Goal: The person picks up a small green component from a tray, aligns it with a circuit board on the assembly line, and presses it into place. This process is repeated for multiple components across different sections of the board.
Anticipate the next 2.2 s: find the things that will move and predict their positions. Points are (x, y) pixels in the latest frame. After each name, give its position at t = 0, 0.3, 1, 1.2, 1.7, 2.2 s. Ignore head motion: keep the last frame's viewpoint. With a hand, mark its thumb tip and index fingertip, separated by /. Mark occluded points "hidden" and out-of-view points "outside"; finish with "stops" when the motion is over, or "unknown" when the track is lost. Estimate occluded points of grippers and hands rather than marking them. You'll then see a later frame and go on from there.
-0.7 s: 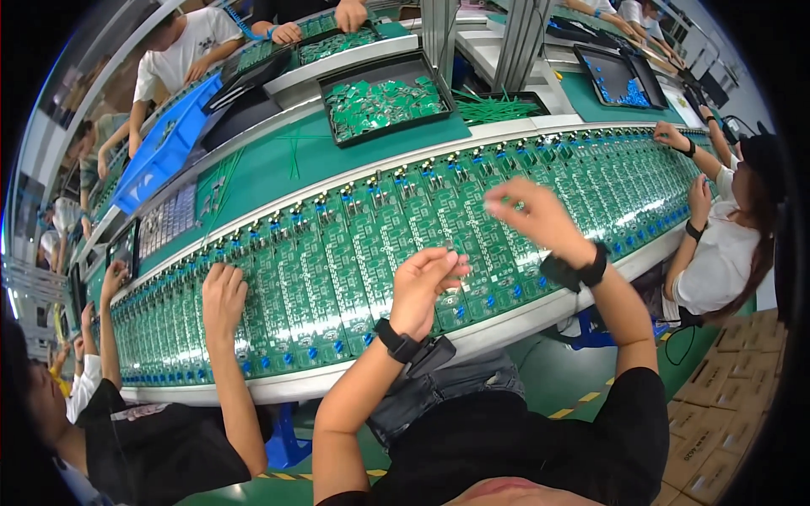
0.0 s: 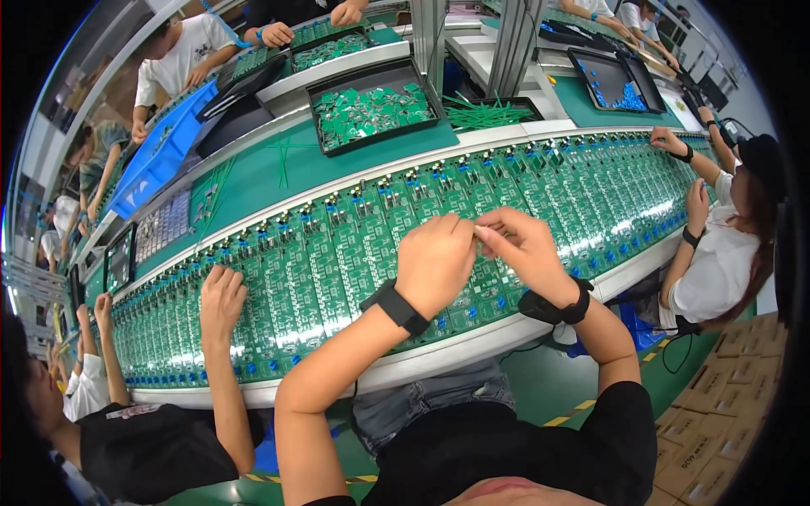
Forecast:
small green circuit component: (476, 229) (564, 182) (576, 152) stops
small green circuit component: hidden hidden hidden hidden (381, 121) (413, 134)
left hand: (468, 240)/(466, 234) (413, 141)/(405, 142) (374, 124)/(363, 125) (374, 118)/(366, 117) (377, 117)/(378, 118) (412, 135)/(411, 135)
right hand: (480, 240)/(477, 231) (569, 183)/(566, 175) (581, 156)/(579, 151) stops

